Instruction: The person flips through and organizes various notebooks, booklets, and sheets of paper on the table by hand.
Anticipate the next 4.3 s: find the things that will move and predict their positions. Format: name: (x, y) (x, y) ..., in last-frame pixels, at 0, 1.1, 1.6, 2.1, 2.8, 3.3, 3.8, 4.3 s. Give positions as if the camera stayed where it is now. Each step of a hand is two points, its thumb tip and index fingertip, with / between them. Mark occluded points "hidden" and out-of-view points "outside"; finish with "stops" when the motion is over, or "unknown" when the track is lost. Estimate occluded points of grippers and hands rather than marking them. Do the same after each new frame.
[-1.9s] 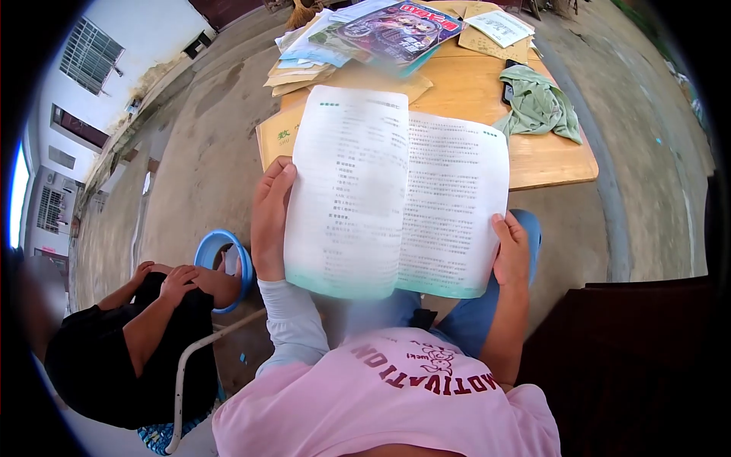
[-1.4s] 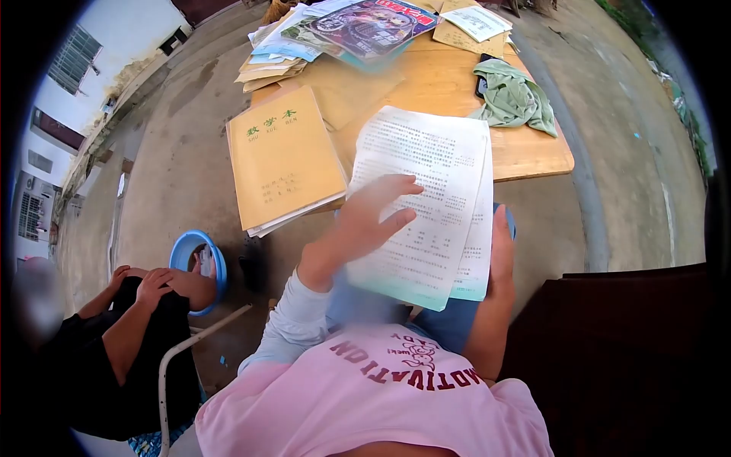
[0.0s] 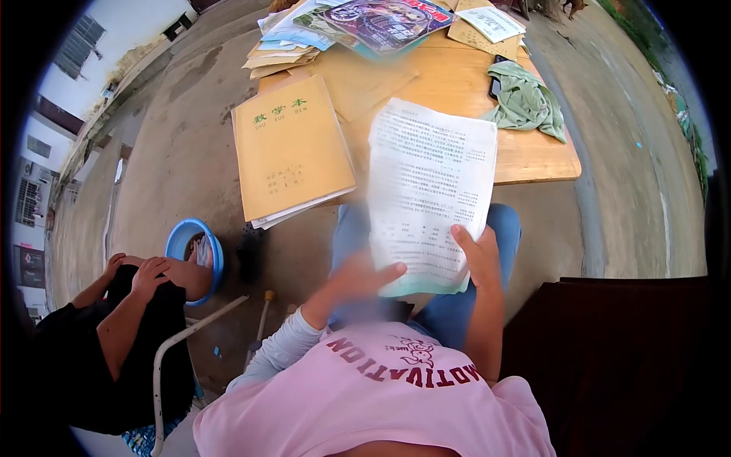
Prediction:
white printed booklet with green edge: (432, 197) (273, 138) (267, 143) (261, 148) (290, 139) stops
tan composition notebook (作文本): (368, 82) (368, 82) (348, 72) (425, 63) (401, 151) (442, 159) (414, 154) (415, 163)
left hand: (400, 270)/(400, 244) (303, 169)/(288, 140) unknown
right hand: (456, 229)/(453, 219) (365, 113)/(370, 93) (363, 105)/(367, 102) (498, 72)/(498, 66) (479, 187)/(474, 180) (494, 211)/(492, 203) (407, 244)/(421, 218) (454, 243)/(457, 194)

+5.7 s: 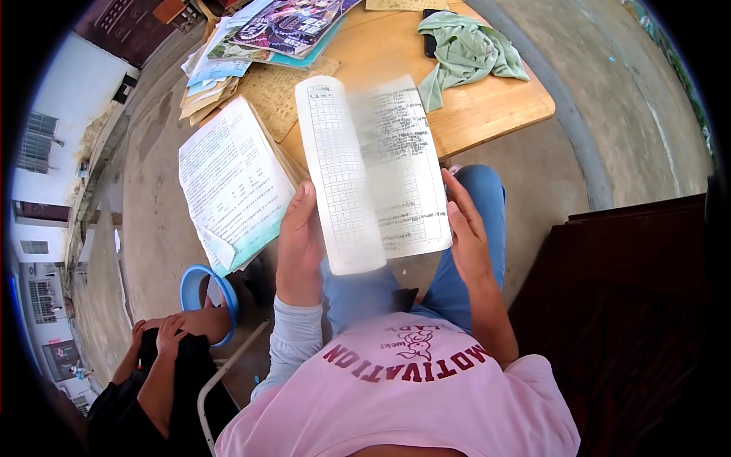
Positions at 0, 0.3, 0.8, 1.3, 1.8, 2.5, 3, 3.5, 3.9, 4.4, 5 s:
white printed booklet with green edge: (234, 183) (234, 183) (234, 183) (234, 183) (234, 183) (234, 183) (227, 191) (214, 202) (215, 202) (205, 209) (285, 164)
tan composition notebook (作文本): (371, 174) (371, 176) (357, 185) (349, 181) (322, 191) (375, 179) (337, 130) (281, 188) (285, 183) (228, 177) (224, 187)
left hand: (309, 181)/(326, 181) (309, 180)/(330, 179) (286, 193)/(297, 203) (280, 190)/(300, 182) (240, 210)/(262, 190) (366, 244)/(366, 217) (216, 244)/(197, 229) (202, 260)/(192, 248) (203, 257)/(201, 252) (222, 240)/(203, 230) (189, 242)/(184, 227)
right hand: (448, 204)/(442, 174) (447, 205)/(440, 175) (447, 208)/(441, 177) (451, 208)/(445, 180) (443, 209)/(438, 192) (438, 213)/(428, 199) (420, 171)/(412, 139) (339, 197)/(331, 188) (342, 195)/(335, 182) (274, 174)/(273, 152) (278, 138)/(282, 115)

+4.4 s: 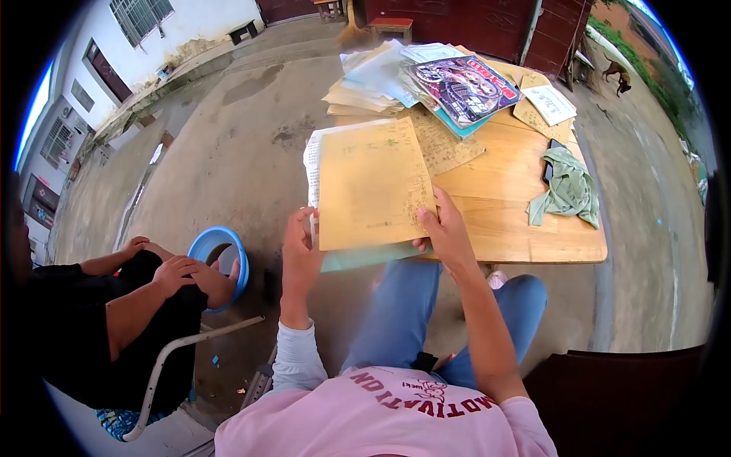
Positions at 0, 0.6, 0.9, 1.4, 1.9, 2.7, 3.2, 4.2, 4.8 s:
white printed booklet with green edge: (326, 194) (435, 201) stops
tan scribbled math notebook (数学本): (445, 146) (445, 146) (445, 144) (501, 220) (508, 256) (487, 269) (490, 258) (489, 267) (488, 266)
left hand: (329, 232)/(315, 211) (309, 214)/(310, 198) (383, 232)/(369, 204) (377, 231)/(369, 206) (485, 265)/(485, 252) (433, 251)/(441, 257) (494, 279)/(487, 278) (436, 242)/(453, 246) (443, 245)/(457, 245)
right hand: (424, 210)/(423, 191) (435, 184)/(444, 167) (469, 154)/(481, 152) (558, 237)/(558, 232) (515, 309)/(525, 297) (519, 299)/(505, 282) (493, 313)/(509, 273) (528, 294)/(510, 274) (527, 294)/(510, 274)

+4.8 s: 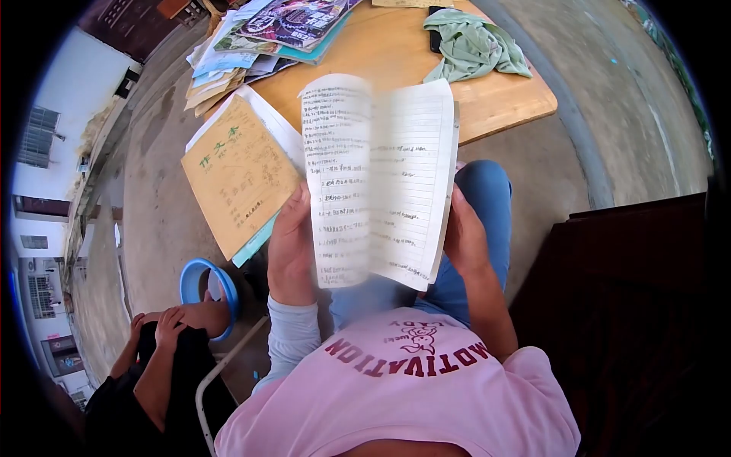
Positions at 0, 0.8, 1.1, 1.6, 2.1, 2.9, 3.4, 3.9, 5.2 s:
tan scribbled math notebook (数学本): (375, 183) (371, 186) (371, 184) (367, 184) (416, 158) (232, 175) (242, 172) (240, 174) (248, 123)
left hand: (306, 188)/(327, 179) (304, 192)/(323, 170) (301, 191)/(320, 173) (274, 196)/(293, 194) (314, 213)/(311, 189) (212, 215)/(197, 205) (214, 215)/(202, 204) (212, 219)/(208, 207) (217, 225)/(211, 220)
right hand: (455, 189)/(428, 173) (453, 190)/(427, 176) (455, 190)/(427, 179) (460, 190)/(429, 179) (466, 192)/(464, 161) (275, 143)/(267, 117) (290, 129)/(288, 107) (282, 150)/(290, 135) (296, 113)/(293, 115)

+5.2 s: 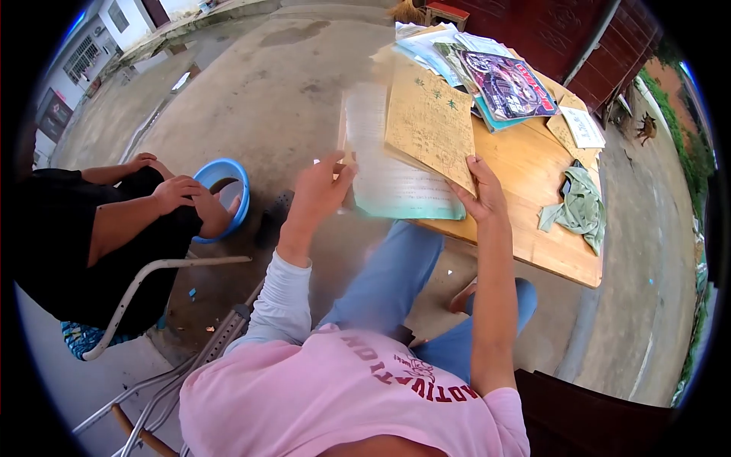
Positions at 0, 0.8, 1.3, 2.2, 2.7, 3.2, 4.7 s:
tan scribbled math notebook (数学本): (431, 126) (423, 125) (417, 129) (399, 148) (395, 149) (392, 152) (398, 167)
left hand: (353, 169)/(342, 158) (373, 161)/(355, 129) (350, 168)/(355, 158) (345, 167)/(342, 152) (349, 165)/(347, 148) (338, 163)/(344, 147) (480, 46)/(467, 32)
right hand: (470, 156)/(462, 153) (468, 156)/(461, 149) (467, 153)/(459, 142) (445, 164)/(450, 149) (437, 169)/(451, 148) (440, 171)/(451, 155) (499, 142)/(506, 129)

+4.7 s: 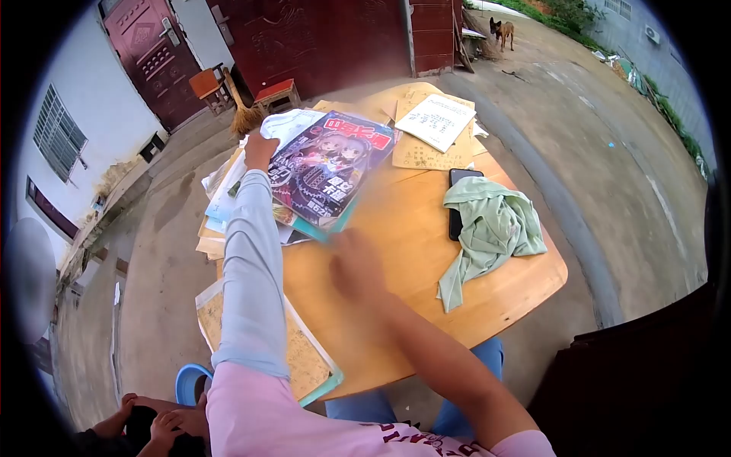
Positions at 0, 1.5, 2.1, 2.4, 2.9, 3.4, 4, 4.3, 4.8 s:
stack of white paper sheets: (291, 126) (294, 264) (278, 276) stops
folded crumpled white worksheet: hidden (373, 341) (350, 233) (332, 254) (317, 257) (323, 242) (332, 267) (327, 260) (327, 253)
left hand: (278, 141)/(261, 135) (236, 239)/(227, 229) (273, 230)/(308, 238) (296, 247)/(307, 225) (279, 241)/(289, 228) (274, 237)/(278, 239) (320, 257)/(301, 226) (270, 252)/(280, 236) (275, 248)/(276, 241)
right hand: (340, 258)/(336, 240) (335, 317)/(340, 293) (356, 202)/(342, 195) (350, 222)/(339, 208) (342, 226)/(342, 231) (357, 209)/(357, 208) (341, 240)/(327, 223) (359, 225)/(347, 214) (366, 212)/(352, 202)

